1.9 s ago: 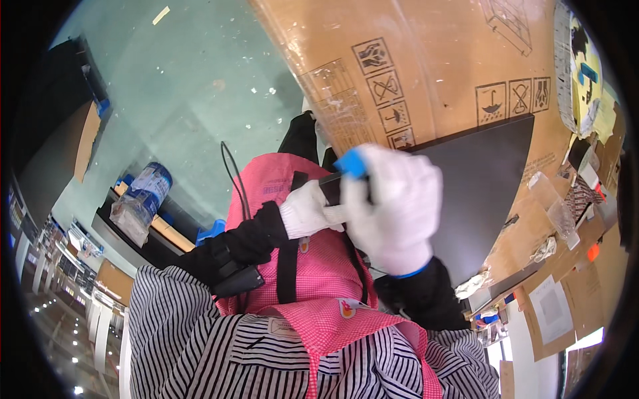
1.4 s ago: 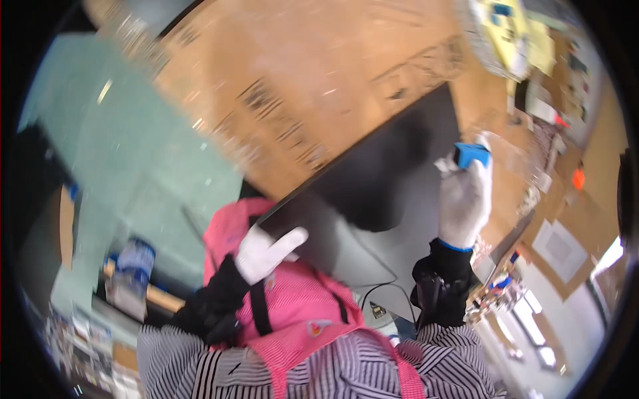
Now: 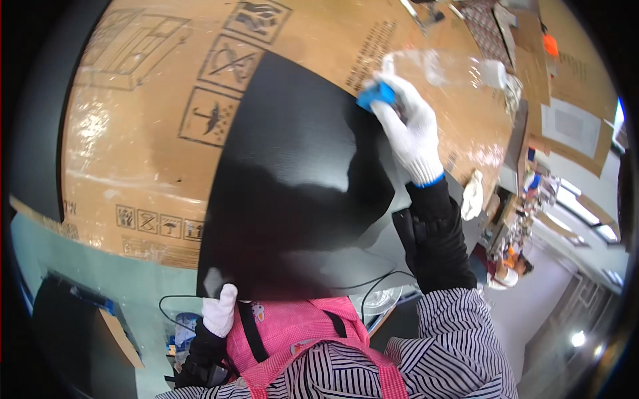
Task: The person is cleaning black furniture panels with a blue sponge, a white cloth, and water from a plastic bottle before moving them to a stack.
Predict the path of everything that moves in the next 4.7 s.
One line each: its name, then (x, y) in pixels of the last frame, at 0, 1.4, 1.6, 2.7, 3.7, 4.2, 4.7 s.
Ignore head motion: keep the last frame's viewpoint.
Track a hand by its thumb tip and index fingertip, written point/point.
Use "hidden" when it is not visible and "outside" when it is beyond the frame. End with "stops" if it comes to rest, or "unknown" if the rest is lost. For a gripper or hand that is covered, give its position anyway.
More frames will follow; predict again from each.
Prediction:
blue sponge block: (376, 97) (484, 152) (453, 155) (481, 204) (487, 210) (490, 217) (493, 218)
white cloth: (472, 195) (486, 138) (489, 133) stops
left hand: (228, 285)/(226, 274) (287, 207)/(303, 167) (289, 208)/(304, 168) (333, 200)/(336, 161) (424, 218)/(443, 201) (448, 227)/(463, 212) (470, 222)/(481, 210)
right hand: (374, 106)/(374, 77) (489, 155)/(485, 142) (457, 157)/(455, 140) (479, 206)/(483, 196) (485, 212)/(489, 206) (489, 217)/(493, 213) (493, 218)/(496, 214)

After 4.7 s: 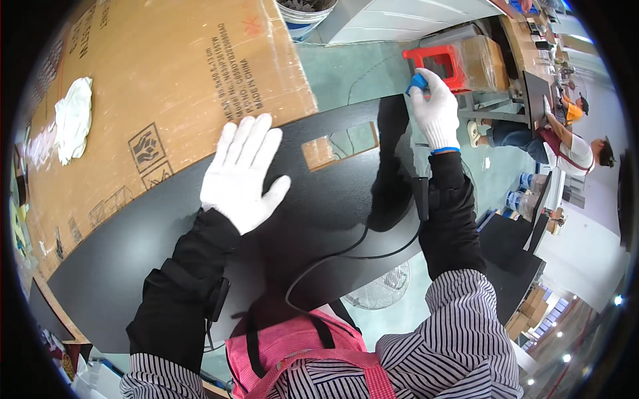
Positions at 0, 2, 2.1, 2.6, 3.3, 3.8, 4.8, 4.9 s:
blue sponge block: (417, 84) (416, 128) (414, 94) (429, 169) (426, 196) (426, 224) (414, 244) (409, 244)
left hand: (277, 178)/(273, 129) (254, 176)/(256, 132) (256, 173)/(260, 130) (251, 172)/(256, 132) (245, 163)/(259, 125) (244, 158)/(251, 119) (238, 151)/(241, 110) (238, 152)/(238, 110)
right hand: (413, 84)/(417, 68) (411, 124)/(415, 112) (411, 95)/(415, 86) (427, 172)/(432, 160) (423, 201)/(430, 187) (422, 228)/(428, 216) (417, 245)/(420, 237) (410, 244)/(414, 237)

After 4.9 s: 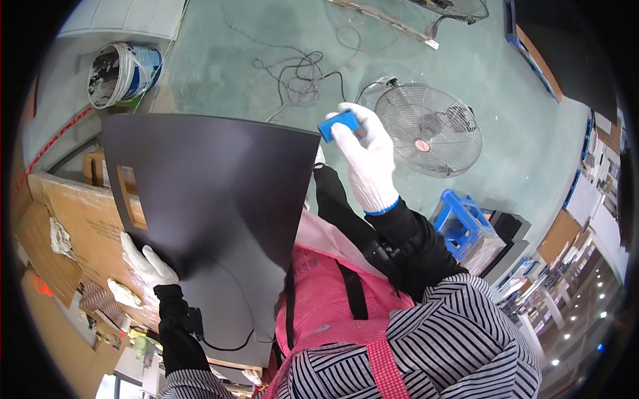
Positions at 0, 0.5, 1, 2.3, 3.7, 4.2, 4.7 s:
blue sponge block: (338, 125) (350, 123) (309, 226) (300, 257) (275, 355) (271, 358) (270, 357)
left hand: (143, 246)/(123, 234) (143, 248)/(122, 236) (142, 247)/(124, 235) (232, 335)/(216, 328) (230, 331)/(218, 328) (246, 345)/(237, 344) (248, 357)/(239, 354)
right hand: (334, 127)/(342, 105) (343, 135)/(357, 101) (315, 236)/(303, 225) (298, 256)/(298, 256) (277, 352)/(272, 354) (274, 357)/(268, 359) (272, 356)/(269, 359)

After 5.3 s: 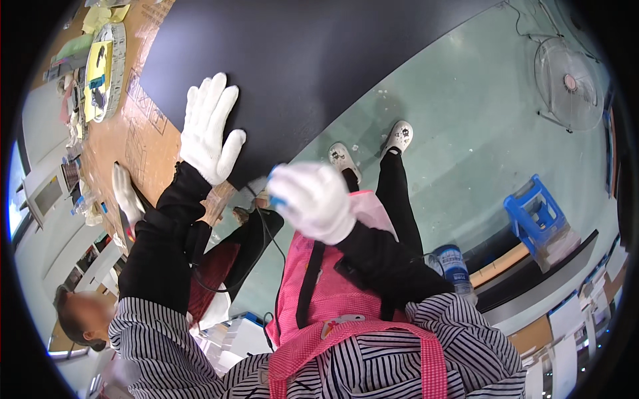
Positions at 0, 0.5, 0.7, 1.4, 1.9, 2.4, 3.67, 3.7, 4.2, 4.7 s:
blue sponge block: (276, 188) (249, 222) (282, 187) (366, 201) (476, 141) (543, 27) hidden hidden hidden hidden
left hand: (235, 132)/(232, 89) (242, 121)/(240, 83) (241, 126)/(232, 85) (249, 126)/(240, 88) (240, 135)/(229, 100) (350, 31)/(307, 7) unknown
right hand: (283, 200)/(273, 188) (256, 224)/(242, 212) (278, 191)/(276, 180) (364, 204)/(370, 183) (491, 142)/(475, 136) (552, 29)/(540, 26) unknown

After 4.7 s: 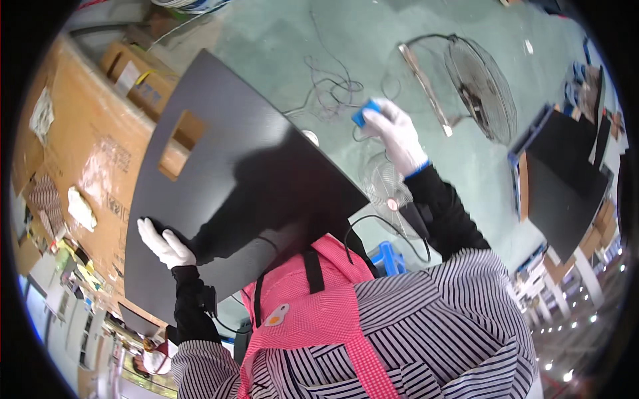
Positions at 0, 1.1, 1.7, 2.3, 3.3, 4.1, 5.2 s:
large black panel with rectangular cutout: (200, 244) (200, 244) (175, 259) (192, 242) (97, 262) (183, 262) (196, 232)
blue sponge block: (365, 113) (406, 187) (106, 221) (125, 216) hidden (184, 330) (186, 334)
white cloth: (81, 208) (81, 208) (81, 208) (81, 208) (81, 208) (81, 208) (92, 185)
left hand: (166, 229)/(145, 218) (170, 222)/(153, 210) (210, 296)/(222, 282) (209, 292)/(225, 277) (131, 267)/(130, 250) (187, 334)/(189, 325) (183, 327)/(188, 325)
right hand: (367, 114)/(364, 109) (398, 196)/(397, 186) (108, 228)/(111, 215) (125, 225)/(126, 207) unknown

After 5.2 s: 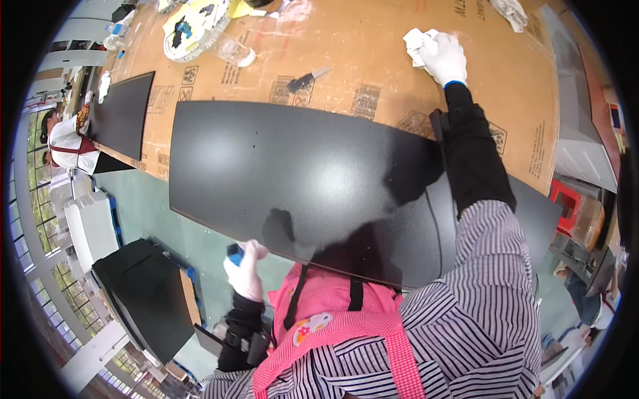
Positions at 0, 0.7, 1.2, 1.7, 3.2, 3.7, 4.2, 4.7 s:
blue sponge block: (236, 253) (147, 163) (159, 156) (172, 140) (161, 147) (166, 140) (167, 143) (162, 147)
white cloth: (422, 47) (261, 147) (265, 132) (338, 154) (186, 206) (179, 199) (175, 199) (185, 214)
left hand: (249, 243)/(255, 248) (148, 160)/(150, 160) (165, 147)/(165, 152) (166, 142)/(166, 150) (164, 141)/(167, 143) (166, 139)/(168, 141) (167, 140)/(168, 141) (162, 141)/(166, 145)
right hand: (421, 51)/(438, 35) (266, 150)/(275, 138) (262, 116)/(269, 109) (311, 141)/(316, 132) (195, 217)/(186, 210) (184, 212)/(177, 206) (178, 210)/(179, 207) (187, 220)/(181, 213)

